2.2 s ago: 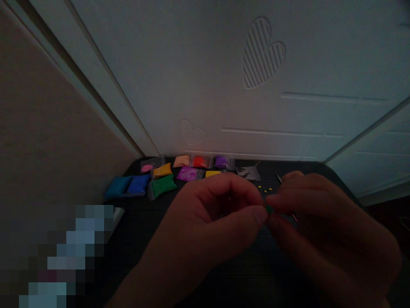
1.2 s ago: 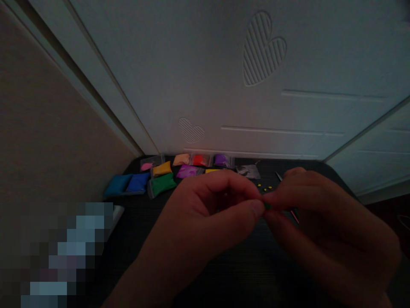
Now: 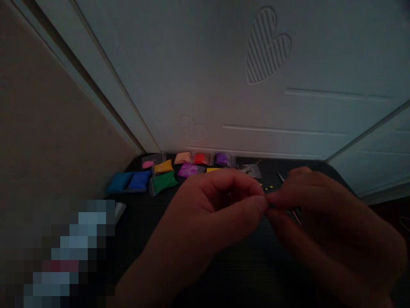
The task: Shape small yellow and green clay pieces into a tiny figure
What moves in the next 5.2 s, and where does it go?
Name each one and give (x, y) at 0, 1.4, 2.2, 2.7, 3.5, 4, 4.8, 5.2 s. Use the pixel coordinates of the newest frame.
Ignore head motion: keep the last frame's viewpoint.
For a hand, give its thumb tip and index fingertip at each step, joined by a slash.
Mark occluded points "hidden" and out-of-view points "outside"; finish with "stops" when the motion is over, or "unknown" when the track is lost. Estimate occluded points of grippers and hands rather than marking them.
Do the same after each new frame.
small green clay piece: hidden (275, 200) (279, 202) (285, 220) (284, 243) (279, 241) (281, 235) (285, 241)
left hand: (272, 204)/(269, 206) (273, 204)/(272, 207) (265, 209)/(275, 199) (273, 223)/(289, 222) (277, 249)/(281, 235) (269, 248)/(278, 235) (273, 240)/(278, 238) (280, 254)/(284, 244)
right hand: (274, 220)/(272, 202) (282, 218)/(286, 204) (285, 220)/(293, 208) (288, 241)/(296, 227) (289, 263)/(289, 253) (286, 260)/(286, 251) (285, 249)/(288, 240) (289, 259)/(292, 267)

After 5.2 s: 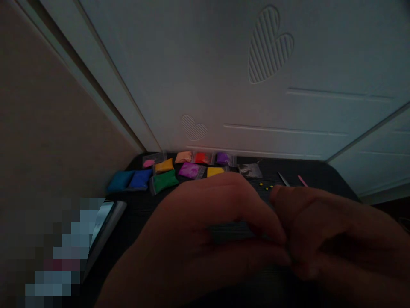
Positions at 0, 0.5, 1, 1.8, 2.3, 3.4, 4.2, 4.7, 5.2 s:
small green clay piece: (287, 244) (291, 254) (296, 264) (307, 221) (311, 220) (266, 207) (265, 206) (265, 191) hidden
small yellow clay figure with green leaf: hidden hidden hidden (230, 198) (230, 199) (254, 174) (258, 174) (265, 178) (266, 182)
left hand: (283, 258)/(286, 247) (286, 268)/(294, 265) (280, 272)/(294, 263) (229, 193)/(231, 194) (230, 197)/(235, 199) (251, 181)/(250, 170) (252, 176)/(253, 170) (258, 176)/(261, 171) (260, 180)/(265, 176)

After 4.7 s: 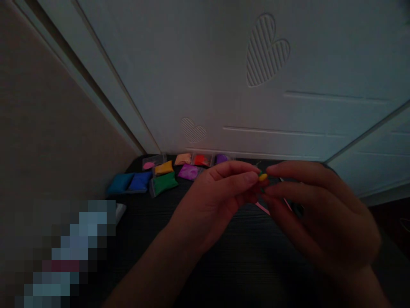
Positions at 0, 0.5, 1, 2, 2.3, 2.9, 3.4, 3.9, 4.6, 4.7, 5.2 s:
small yellow clay figure with green leaf: (263, 177) (264, 181) (265, 182) (265, 182) (265, 182) (265, 181) (269, 181) (275, 182) (278, 183) (280, 184) (268, 177)
left hand: (256, 176)/(259, 171) (258, 179)/(263, 175) (259, 178)/(264, 175) (260, 182)/(261, 176) (260, 180)/(262, 176) (260, 181)/(263, 176) (264, 186)/(266, 176) (270, 195)/(273, 179) (269, 191)/(276, 178) (270, 192)/(277, 179) (265, 182)/(264, 173)
right hand: (269, 206)/(268, 194) (269, 203)/(268, 190) (268, 205)/(267, 193) (268, 205)/(266, 192) (269, 204)/(265, 194) (269, 204)/(268, 192) (272, 198)/(273, 191) (276, 199)/(277, 191) (281, 207)/(281, 196) (281, 208)/(282, 196) (271, 199)/(270, 187)

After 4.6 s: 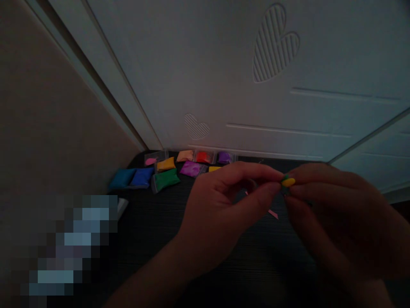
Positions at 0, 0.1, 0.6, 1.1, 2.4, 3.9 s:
small yellow clay figure with green leaf: (289, 181) (291, 182) (277, 175) (256, 163) (252, 161) (243, 168)
left hand: (279, 189)/(287, 177) (280, 190)/(288, 178) (273, 180)/(273, 172) (250, 164)/(254, 163) (248, 162)/(248, 160) unknown
right hand: (289, 206)/(293, 195) (290, 208)/(294, 195) (278, 198)/(279, 186) (278, 221)/(271, 214) (270, 290)/(262, 284) (279, 186)/(273, 186)

